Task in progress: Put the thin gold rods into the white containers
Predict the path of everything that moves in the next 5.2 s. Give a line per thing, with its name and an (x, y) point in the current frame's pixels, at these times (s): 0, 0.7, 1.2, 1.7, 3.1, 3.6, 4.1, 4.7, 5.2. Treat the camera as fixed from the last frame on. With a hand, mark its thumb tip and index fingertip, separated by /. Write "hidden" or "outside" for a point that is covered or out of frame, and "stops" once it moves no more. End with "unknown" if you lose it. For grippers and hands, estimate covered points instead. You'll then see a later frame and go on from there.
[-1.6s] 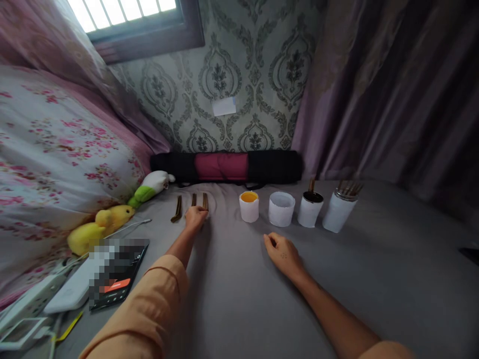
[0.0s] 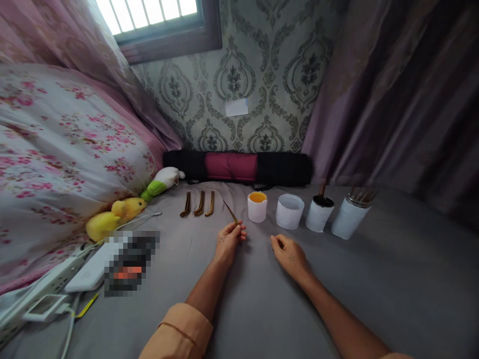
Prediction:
thin gold rod: (233, 215) (242, 214) (255, 209) (277, 218) (284, 230) (285, 230) (285, 229) (283, 233) (282, 233)
left hand: (242, 226)/(242, 222) (252, 234)/(254, 228) (256, 240)/(262, 234) (257, 245)/(264, 236) (258, 244)/(261, 239) (262, 243)/(268, 245) (266, 248)/(270, 249) stops
right hand: (273, 238)/(273, 248) (274, 236)/(272, 244) (276, 233)/(271, 236) (275, 235)/(270, 231) (278, 233)/(274, 232) (279, 233)/(276, 233) (279, 234)/(276, 235) (281, 233)/(277, 232) (295, 216)/(289, 217)

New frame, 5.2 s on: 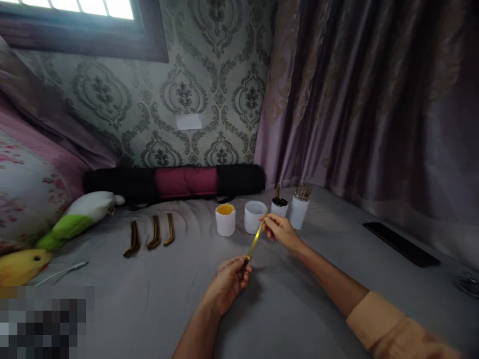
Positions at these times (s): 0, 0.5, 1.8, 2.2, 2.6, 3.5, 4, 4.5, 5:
thin gold rod: (257, 237) (258, 237) (285, 222) (297, 205) (307, 184) (286, 192) (283, 194) stops
right hand: (265, 218)/(259, 221) (272, 209)/(268, 213) (303, 200)/(300, 205) (322, 183)/(317, 187) (331, 164)/(324, 169) (291, 176)/(286, 181) (284, 184)/(281, 189) (283, 187)/(281, 192) (282, 189)/(281, 193)

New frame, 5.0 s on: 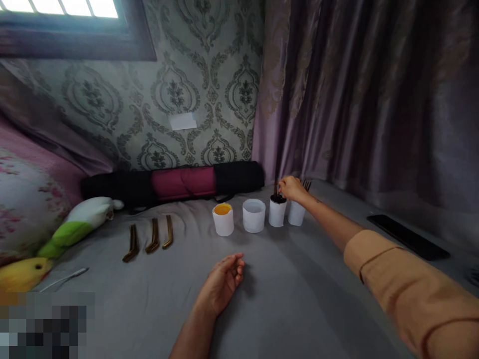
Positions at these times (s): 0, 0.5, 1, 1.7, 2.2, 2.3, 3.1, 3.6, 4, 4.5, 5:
left hand: (237, 256)/(242, 254) (236, 256)/(241, 254) (236, 256)/(241, 254) (236, 257)/(241, 255) (236, 257)/(241, 255) (237, 257)/(240, 255) (237, 257)/(239, 258) (237, 257)/(239, 258) (237, 255)/(238, 256) (234, 254)/(235, 253) (218, 245)/(215, 245)
right hand: (280, 186)/(279, 190) (278, 184)/(278, 191) (280, 185)/(279, 192) (285, 180)/(281, 183) (285, 188)/(280, 193) (283, 192)/(279, 198) (261, 220)/(258, 228) (252, 228)/(250, 239) (252, 234)/(249, 245) stops

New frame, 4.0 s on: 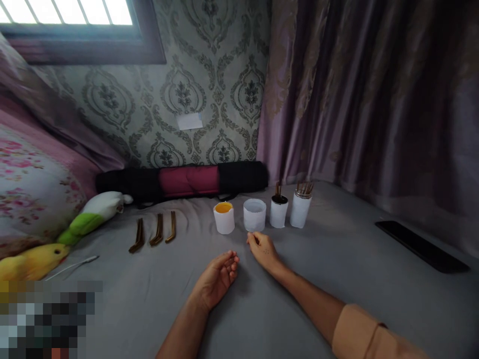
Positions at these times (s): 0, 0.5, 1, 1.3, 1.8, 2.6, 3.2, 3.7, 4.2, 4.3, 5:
left hand: (234, 253)/(235, 254) (231, 252)/(232, 251) (216, 241)/(214, 242) (207, 237)/(203, 239) (190, 235)/(190, 236) (177, 233)/(178, 233) (171, 234)/(172, 233) stops

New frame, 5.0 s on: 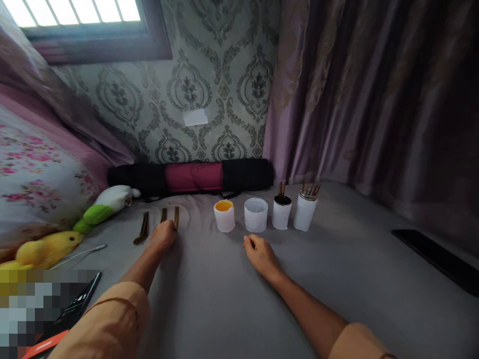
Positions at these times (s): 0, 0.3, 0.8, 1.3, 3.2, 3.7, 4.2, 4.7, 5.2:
thin gold rod: hidden hidden hidden hidden (180, 217) (185, 220) (188, 222) (192, 224) (199, 225)
left hand: (172, 232)/(175, 231) (172, 232)/(176, 231) (172, 232)/(176, 231) (173, 231)/(176, 230) (183, 225)/(182, 225) (189, 228)/(189, 225) (196, 231)/(196, 226) (203, 236)/(203, 231) (213, 240)/(212, 234)

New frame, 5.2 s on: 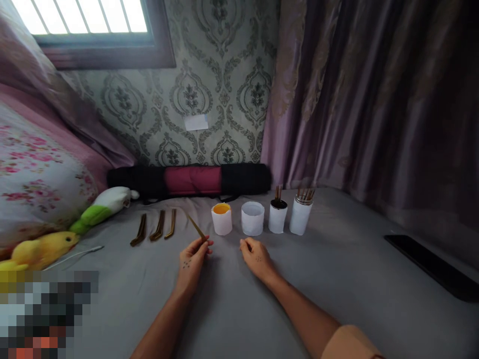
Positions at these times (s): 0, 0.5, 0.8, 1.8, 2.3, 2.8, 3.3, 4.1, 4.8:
thin gold rod: (197, 226) (205, 221) (213, 219) (242, 224) (242, 235) (243, 237) stops
left hand: (210, 242)/(209, 236) (215, 249)/(215, 241) (218, 252)/(221, 243) (219, 259)/(228, 248) (220, 261)/(230, 249) (220, 260)/(230, 252) (222, 255)/(227, 250) (228, 252)/(234, 254) (232, 261)/(237, 259)
right hand: (242, 241)/(241, 251) (242, 242)/(240, 250) (242, 243)/(240, 250) (238, 244)/(234, 239) (235, 247)/(232, 240) (237, 241)/(233, 242) (240, 239)/(236, 241) (244, 237)/(240, 241) (244, 240)/(240, 244)

